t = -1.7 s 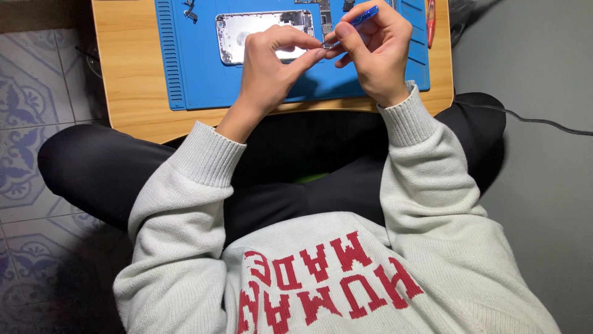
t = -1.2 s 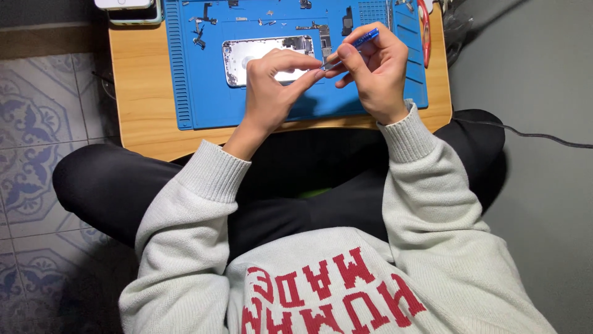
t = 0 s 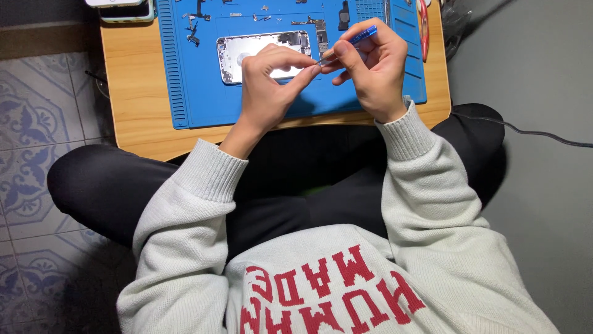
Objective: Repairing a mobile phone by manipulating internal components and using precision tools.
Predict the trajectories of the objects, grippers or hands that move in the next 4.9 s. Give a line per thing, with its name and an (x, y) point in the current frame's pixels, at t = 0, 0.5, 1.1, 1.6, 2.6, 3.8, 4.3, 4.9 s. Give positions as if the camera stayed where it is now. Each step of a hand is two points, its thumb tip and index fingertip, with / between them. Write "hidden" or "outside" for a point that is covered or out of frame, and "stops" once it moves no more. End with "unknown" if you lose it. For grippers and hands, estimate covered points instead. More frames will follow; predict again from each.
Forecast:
blue precision screwdriver: (356, 40) (356, 39) (357, 40) (357, 40) (333, 32) (323, 33) (320, 31) (315, 32)
left hand: (318, 65)/(316, 66) (319, 65)/(316, 66) (318, 65)/(317, 67) (319, 65)/(317, 68) (306, 73)/(302, 51) (305, 69)/(306, 52) (304, 69)/(304, 41) (305, 70)/(301, 51)
right hand: (335, 42)/(342, 41) (335, 42)/(345, 42) (336, 42)/(344, 41) (336, 41)/(344, 41) (318, 34)/(322, 37) (310, 37)/(315, 39) (306, 35)/(318, 21) (313, 28)/(312, 22)

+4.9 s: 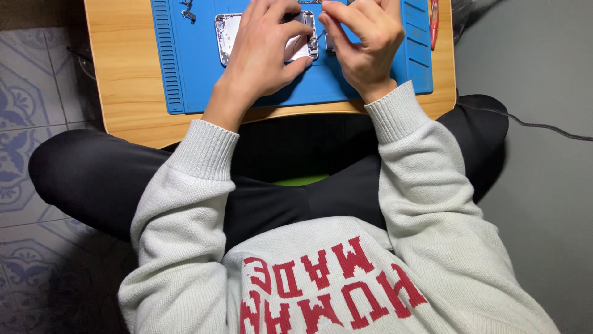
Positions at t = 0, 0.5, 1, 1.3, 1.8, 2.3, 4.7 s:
blue precision screwdriver: (325, 17) (325, 12) (325, 18) (324, 19) (319, 23) (316, 24) hidden
right hand: (324, 12)/(323, 6) (332, 12)/(325, 6) (326, 14)/(325, 16) (327, 16)/(327, 15) (322, 17)/(329, 21) (319, 20)/(329, 25) unknown

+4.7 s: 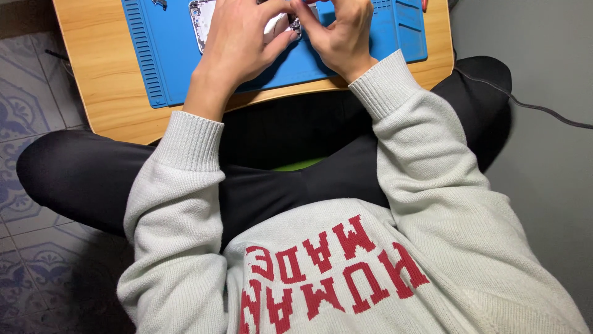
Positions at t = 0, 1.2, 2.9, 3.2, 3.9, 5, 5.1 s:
open silver phone housing: (246, 22) (247, 22) (254, 27) (242, 37) (218, 18) stops
curved metal tweezers: hidden hidden outside outside outside (287, 57) (287, 57)
left hand: (293, 31)/(296, 12) (297, 38)/(292, 19) (309, 42)/(298, 13) (298, 51)/outside (231, 6)/outside outside outside

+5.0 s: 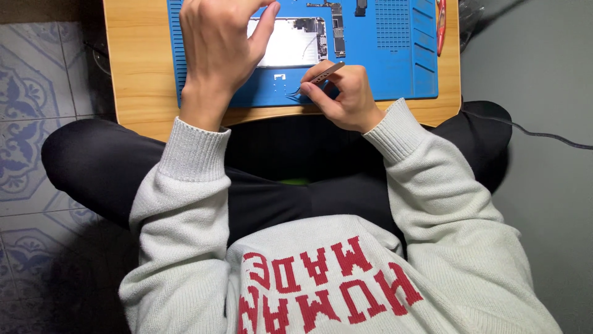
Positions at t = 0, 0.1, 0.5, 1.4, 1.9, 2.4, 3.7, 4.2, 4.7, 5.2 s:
curved metal tweezers: (320, 77) (320, 77) (318, 76) (354, 38) (352, 36) (362, 30) (348, 54) stops
left hand: (275, 2)/(265, 5) (275, 2)/(264, 6) (276, 1)/(264, 7) (284, 49)/(284, 43) (299, 48)/(299, 52) (307, 42)/(302, 41) (307, 37)/(303, 36) (302, 35)/(304, 37) stops
right hand: (303, 83)/(302, 84) (302, 83)/(302, 83) (301, 83)/(301, 83) (331, 39)/(330, 46) (329, 38)/(327, 44) (342, 31)/(339, 33) (327, 45)/(326, 47) (325, 46)/(325, 47) stops

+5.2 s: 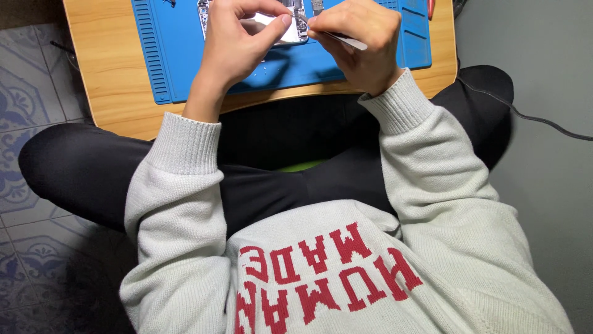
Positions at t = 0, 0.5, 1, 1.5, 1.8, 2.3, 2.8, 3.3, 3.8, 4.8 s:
curved metal tweezers: (334, 33) (334, 35) (334, 35) (332, 37) (332, 37) (336, 29) (337, 19) (339, 16) (349, 5) (341, 10)
left hand: (287, 15)/(290, 18) (287, 17)/(290, 18) (287, 15)/(289, 17) (285, 15)/(288, 18) (286, 17)/(289, 19) (289, 18)/(290, 18) (290, 17)/(291, 18) (289, 17)/(292, 17) (282, 12)/(282, 13) (278, 32)/(263, 23)
right hand: (309, 28)/(312, 27) (311, 28)/(312, 28) (310, 28)/(312, 27) (310, 29)/(310, 27) (310, 29)/(311, 29) (313, 29)/(312, 25) (319, 19)/(316, 18) (323, 14)/(319, 13) (334, 5)/(332, 9) (323, 5)/(321, 7)

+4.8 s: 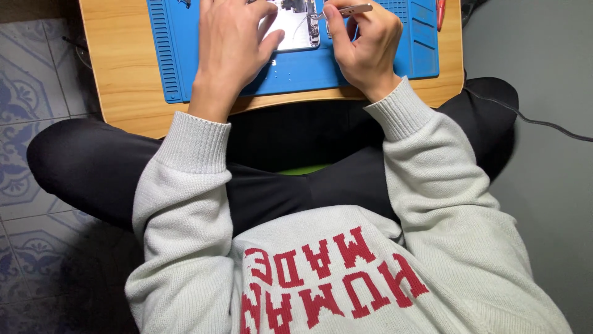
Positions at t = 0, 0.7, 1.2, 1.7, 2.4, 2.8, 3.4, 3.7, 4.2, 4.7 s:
curved metal tweezers: (347, 11) (359, 7) (354, 14) (346, 19) (353, 15) (347, 31) stops
left hand: (282, 31)/(268, 22) (275, 50)/(270, 11) unknown
right hand: (329, 5)/(327, 7) (346, 0)/(344, 10) (336, 10)/(335, 19) (328, 16)/(332, 22) (336, 15)/(332, 15) (334, 29)/(327, 31) stops

